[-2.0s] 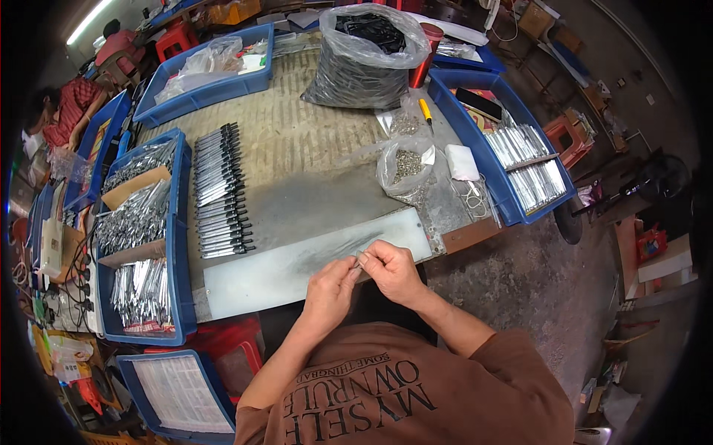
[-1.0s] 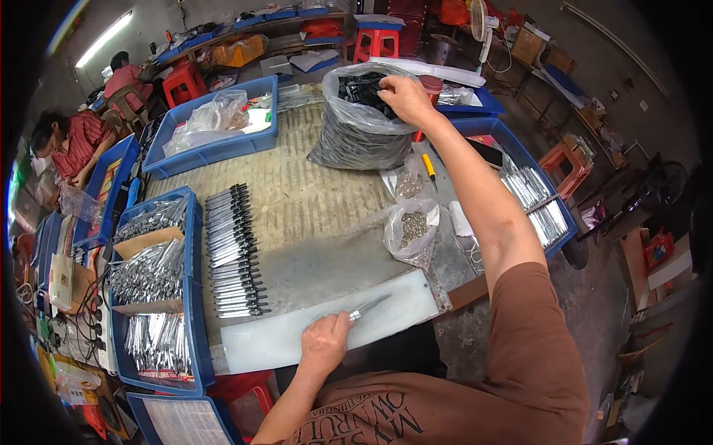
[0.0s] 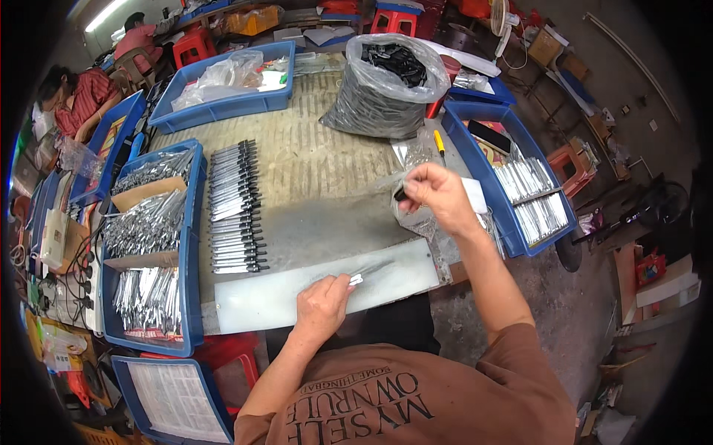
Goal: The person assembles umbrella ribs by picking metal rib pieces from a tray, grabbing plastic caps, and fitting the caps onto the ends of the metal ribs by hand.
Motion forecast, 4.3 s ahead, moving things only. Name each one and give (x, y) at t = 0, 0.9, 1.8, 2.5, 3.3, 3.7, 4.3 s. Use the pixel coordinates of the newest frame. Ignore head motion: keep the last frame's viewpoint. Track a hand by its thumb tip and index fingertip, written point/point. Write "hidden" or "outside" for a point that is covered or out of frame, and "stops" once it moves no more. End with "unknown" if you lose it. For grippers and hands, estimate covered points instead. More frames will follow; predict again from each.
silver metal rib piece: (354, 280) (360, 288) (363, 296) (363, 302) (361, 305) (361, 307) (365, 314)
black plastic cap: (401, 195) (385, 276) (373, 293) (373, 298) (371, 302) (371, 303) (373, 311)
left hand: (351, 286)/(347, 281) (356, 293)/(352, 288) (363, 300)/(357, 293) (364, 304)/(359, 297) (362, 309)/(355, 303) (362, 310)/(356, 304) (366, 315)/(360, 309)
right hand: (403, 188)/(403, 185) (397, 267)/(389, 263) (386, 285)/(379, 280) (382, 295)/(379, 290) (380, 306)/(377, 294) (378, 309)/(376, 293) (381, 318)/(379, 304)

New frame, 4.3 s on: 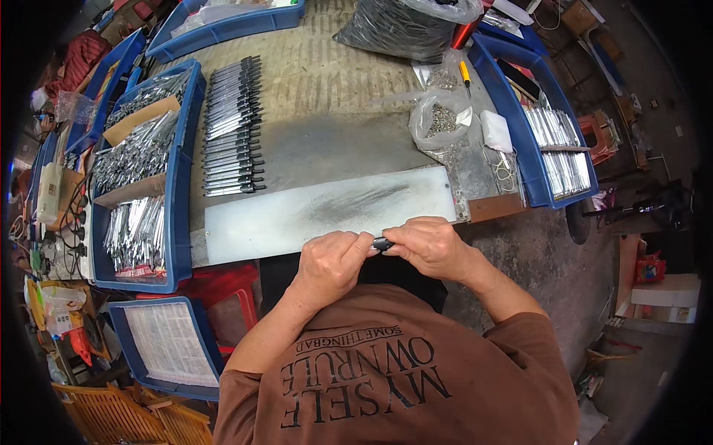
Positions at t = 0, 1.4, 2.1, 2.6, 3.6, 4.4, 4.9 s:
right hand: (389, 253)/(389, 235) (395, 256)/(392, 240) (394, 255)/(392, 243) (390, 256)/(391, 243) (395, 253)/(394, 240) (388, 263)/(387, 251) (387, 258)/(387, 241)

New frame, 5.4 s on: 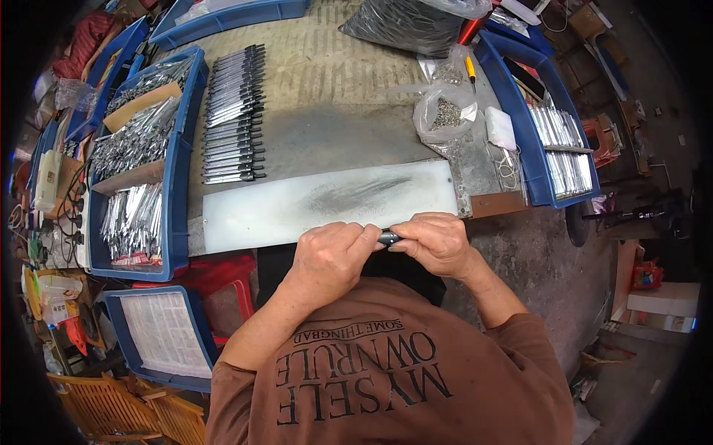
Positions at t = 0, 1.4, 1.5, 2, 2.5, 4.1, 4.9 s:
silver metal rib piece: (378, 238) (380, 242) (380, 240) (378, 230) (368, 203) stops
black plastic cap: (388, 237) (390, 241) (390, 240) (390, 229) (381, 203) stops
left hand: (377, 243)/(371, 234) (378, 246)/(375, 234) (378, 245)/(374, 233) (379, 234)/(373, 222) (371, 208)/(364, 202) stops
right hand: (392, 247)/(398, 230) (394, 251)/(395, 233) (393, 249)/(395, 232) (394, 238)/(394, 215) (455, 151)/(454, 141) (445, 118)/(444, 118) (449, 117)/(448, 118)

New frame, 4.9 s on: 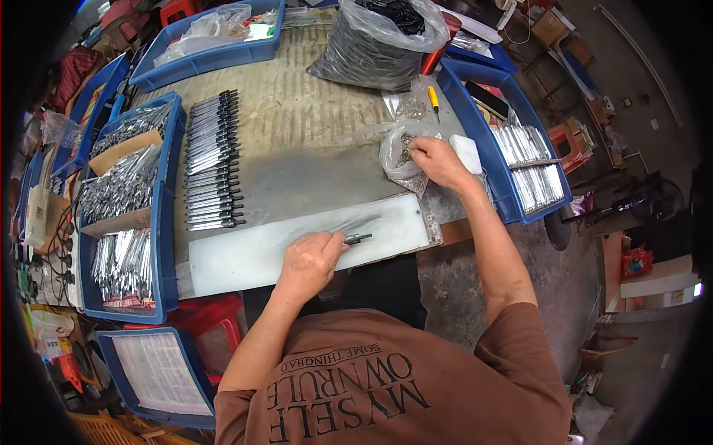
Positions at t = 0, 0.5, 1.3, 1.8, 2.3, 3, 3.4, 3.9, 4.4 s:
right hand: (414, 150)/(413, 151) (365, 233)/(364, 227) (370, 241)/(366, 237) (370, 243)/(366, 238) (371, 242)/(368, 239) (370, 243)/(365, 238) (372, 243)/(369, 241) (369, 244)/(365, 234) (359, 234)/(371, 239)

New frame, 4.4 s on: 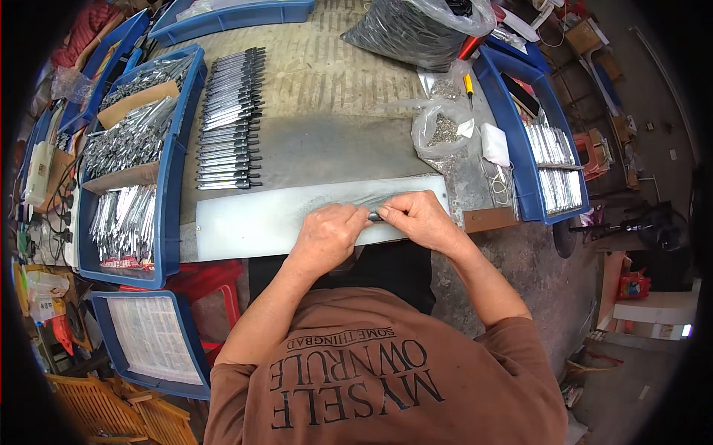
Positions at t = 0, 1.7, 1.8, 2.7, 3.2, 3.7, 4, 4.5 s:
silver metal rib piece: (367, 217) (366, 216) (366, 216) (367, 215) (365, 212) (346, 200) stops
black plastic cap: (374, 216) (375, 215) (375, 215) (375, 214) (377, 210) (358, 194) stops
left hand: (368, 224)/(364, 214) (366, 223)/(363, 213) (366, 223)/(363, 213) (366, 222)/(364, 212) (364, 219)/(361, 210) (349, 206)/(343, 201) stops
right hand: (381, 210)/(392, 217) (386, 210)/(385, 209) (387, 209)/(385, 209) (389, 216)/(387, 210) (395, 220)/(399, 216) (379, 213)/(377, 207) stops

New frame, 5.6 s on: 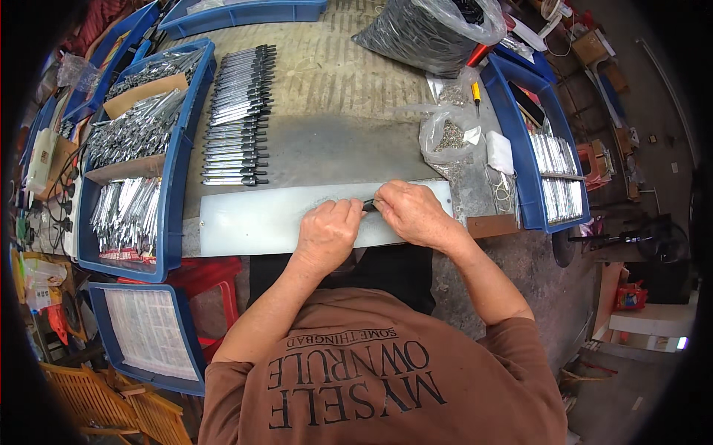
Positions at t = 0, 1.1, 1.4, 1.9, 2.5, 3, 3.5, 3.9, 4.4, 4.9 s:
right hand: (381, 202)/(386, 199) (377, 200)/(387, 196) (373, 203)/(369, 197) (370, 205)/(375, 207) (447, 143)/(448, 143) (448, 140)/(448, 141) (449, 140)/(449, 141) (448, 145)/(450, 148) (413, 204)/(416, 202) (416, 208)/(420, 208)

